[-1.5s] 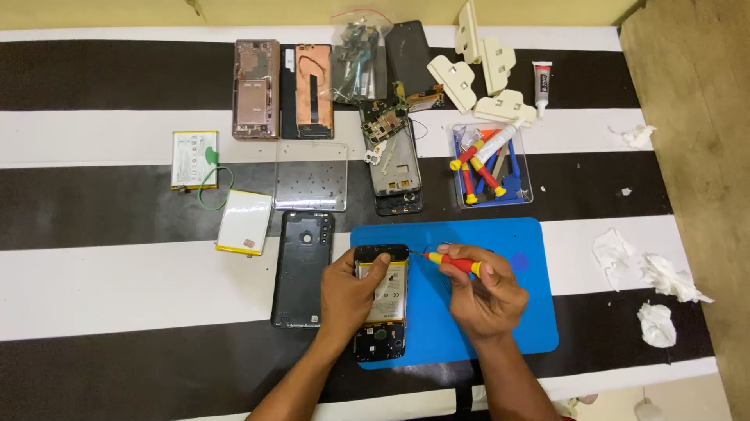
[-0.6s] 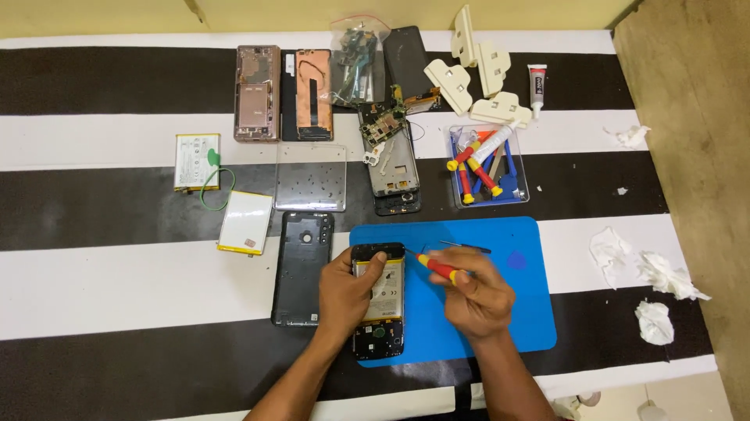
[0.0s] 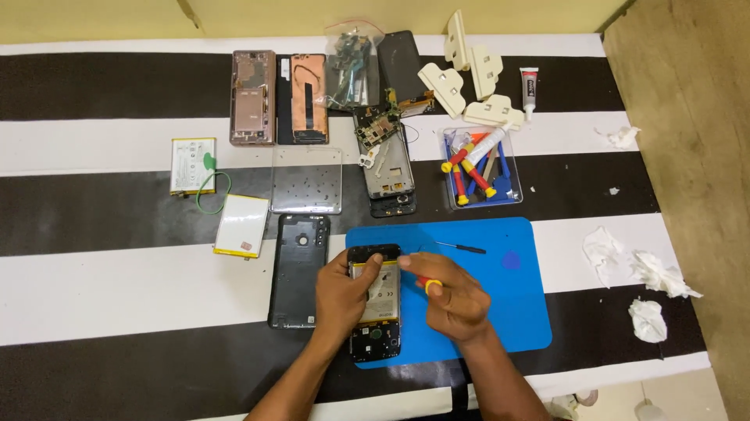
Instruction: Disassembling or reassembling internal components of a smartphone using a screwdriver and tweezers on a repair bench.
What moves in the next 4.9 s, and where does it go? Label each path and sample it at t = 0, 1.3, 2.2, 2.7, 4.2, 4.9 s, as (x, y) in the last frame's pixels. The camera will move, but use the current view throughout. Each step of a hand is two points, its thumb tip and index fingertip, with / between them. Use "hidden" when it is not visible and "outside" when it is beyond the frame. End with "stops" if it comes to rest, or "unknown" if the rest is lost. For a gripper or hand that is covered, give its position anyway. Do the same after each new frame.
red and yellow screwdriver: (427, 283) (431, 263) (429, 259) (437, 260) (430, 274) (436, 267)
right hand: (406, 283)/(415, 288) (428, 274)/(442, 268) (429, 264)/(436, 263) (438, 264)/(442, 261) (434, 277)/(449, 283) (428, 275)/(457, 279)

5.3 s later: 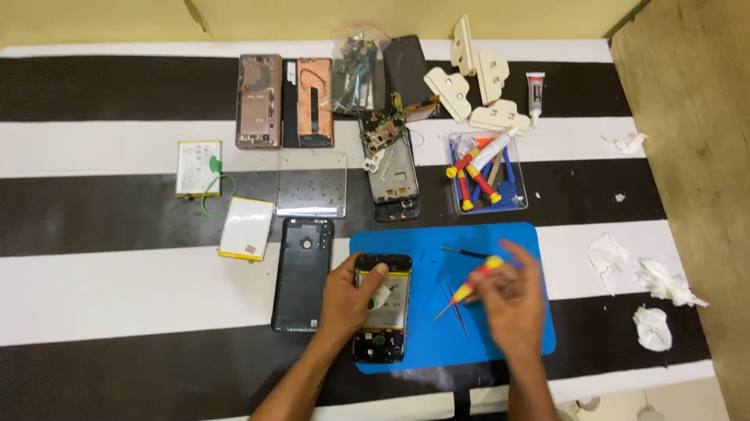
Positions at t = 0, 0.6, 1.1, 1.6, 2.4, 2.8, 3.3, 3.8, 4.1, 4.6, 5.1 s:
opened black smartphone with exposed battery: (382, 308) (379, 310) (406, 396) (398, 408) (394, 400) (386, 332) (379, 317) (383, 310) (385, 298) (377, 311) (379, 292)
red and yellow screwdriver: (471, 284) (396, 297) (327, 309) (327, 309) (327, 309) hidden hidden hidden hidden hidden hidden
metal tweezers: (457, 309) (451, 288) (372, 271) (323, 282) (334, 274) (444, 288) (457, 293) (463, 286) (472, 281) (463, 307) (502, 295)
left hand: (384, 267)/(384, 271) (382, 266)/(385, 267) (429, 374)/(430, 368) (421, 403)/(429, 394) (413, 389)/(419, 378) (389, 284)/(387, 287) (378, 270)/(379, 274) (386, 262)/(388, 263) (388, 246)/(383, 258) (375, 263)/(376, 267) (378, 243)/(377, 252)
right hand: (475, 278)/(498, 242) (444, 306)/(461, 283) (386, 276)/(373, 265) (331, 283)/(332, 279) (343, 276)/(340, 276) (450, 296)/(446, 285) (460, 301)/(459, 290) (464, 293)/(465, 282) (472, 291)/(477, 285) (477, 287)/(479, 298) (496, 305)/(497, 287)

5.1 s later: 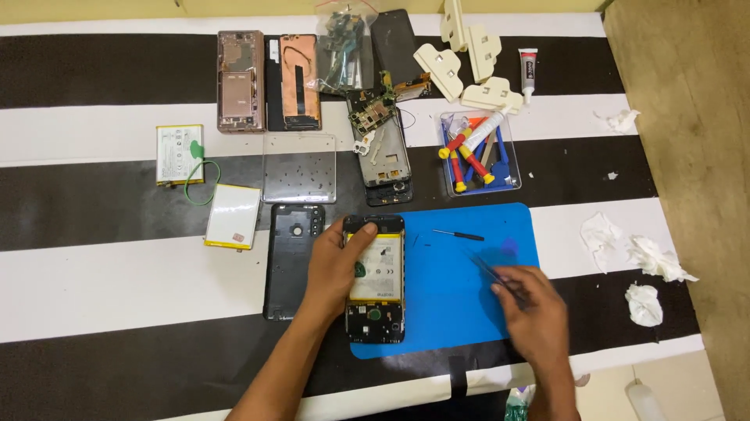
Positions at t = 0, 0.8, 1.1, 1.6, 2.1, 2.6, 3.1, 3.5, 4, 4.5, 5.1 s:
opened black smartphone with exposed battery: (375, 278) (377, 283) (377, 284) (378, 282) (378, 282) (377, 283) (377, 283) (377, 287) (381, 294) stops
metal tweezers: (499, 278) (510, 273) (506, 279) (462, 288) (446, 304) (442, 304) (444, 302) (468, 298) (458, 239) (423, 229) (424, 229)
left hand: (374, 229)/(372, 237) (379, 239)/(380, 244) (380, 239)/(381, 244) (381, 238)/(381, 243) (381, 238)/(381, 243) (381, 240)/(381, 244) (381, 240)/(381, 243) (384, 243)/(381, 251) (396, 252)/(391, 264) (400, 259)/(392, 269) (401, 258)/(393, 269)
right hand: (493, 289)/(494, 271) (504, 278)/(507, 274) (496, 288)/(497, 264) (455, 286)/(458, 279) (437, 301)/(445, 298) (433, 298)/(441, 303) (434, 298)/(442, 299) (461, 293)/(464, 292) (459, 240)/(477, 221) (426, 224)/(439, 207) (427, 223)/(442, 210)

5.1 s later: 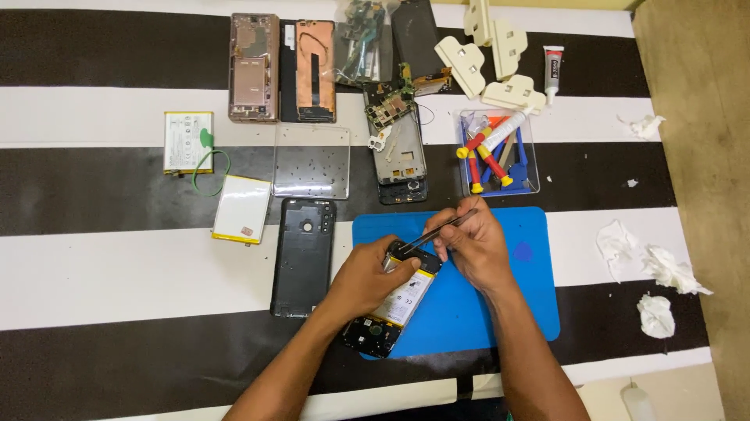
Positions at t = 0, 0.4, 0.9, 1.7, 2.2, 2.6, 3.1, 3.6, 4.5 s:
metal tweezers: (438, 232) (439, 232) (441, 231) (461, 225) (460, 225) (475, 227) (468, 233) stops
left hand: (416, 261)/(406, 272) (417, 264)/(408, 272) (417, 263)/(408, 272) (416, 263)/(407, 276) (417, 274)/(402, 286) stops
right hand: (442, 226)/(459, 212) (444, 226)/(461, 214) (445, 228)/(462, 215) (465, 222)/(483, 211) (460, 224)/(475, 216) (472, 227)/(486, 218) (463, 231)/(477, 228) stops

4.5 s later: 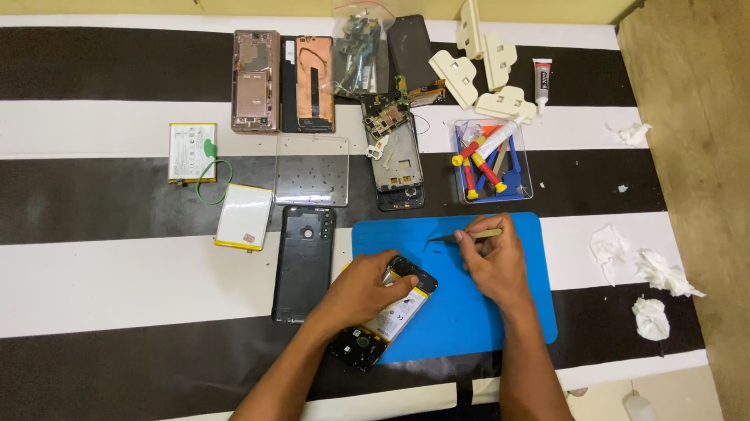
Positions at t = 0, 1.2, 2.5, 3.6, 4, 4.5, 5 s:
metal tweezers: (465, 235) (430, 253) (443, 257) (479, 237) (472, 259) (466, 287) (448, 289)
left hand: (415, 280)/(401, 289) (414, 293)/(400, 297) (408, 279)/(403, 297) (408, 272)/(394, 301) (403, 262)/(387, 296) (395, 258)/(384, 283) (389, 250)/(393, 284)
right hand: (461, 232)/(476, 231) (446, 244)/(465, 236) (448, 243)/(467, 236) (478, 230)/(499, 226) (466, 260)/(481, 251) (454, 304)/(460, 287) (475, 246)/(474, 237)

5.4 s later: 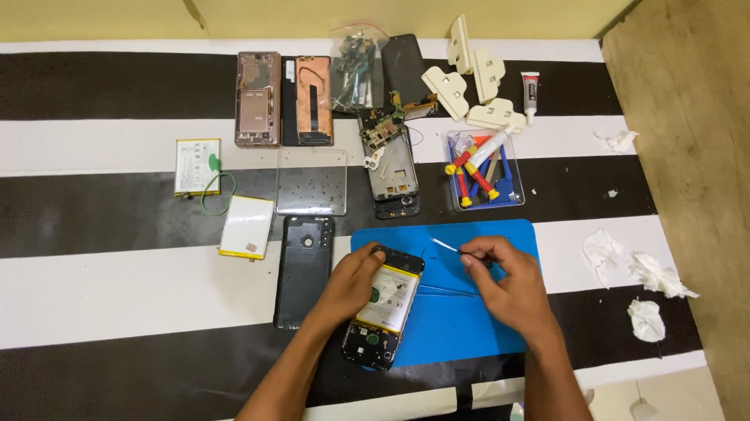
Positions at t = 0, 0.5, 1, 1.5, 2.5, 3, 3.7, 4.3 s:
red and yellow screwdriver: hidden hidden hidden hidden (427, 233) (437, 247) (429, 248) (423, 255)
small black screwdriver: (458, 250) (423, 247) (414, 250) (431, 240) (456, 227) stops
left hand: (380, 253)/(387, 281) (381, 253)/(387, 274) (382, 256)/(391, 272) (380, 256)/(391, 272) (362, 258)/(379, 267) (393, 260)/(398, 276) stops
right hand: (467, 258)/(465, 251) (424, 252)/(419, 248) (417, 256)/(411, 255) (434, 246)/(431, 243) (424, 246)/(423, 216) (432, 253)/(467, 229) (424, 249)/(451, 230) (421, 264)/(439, 239)

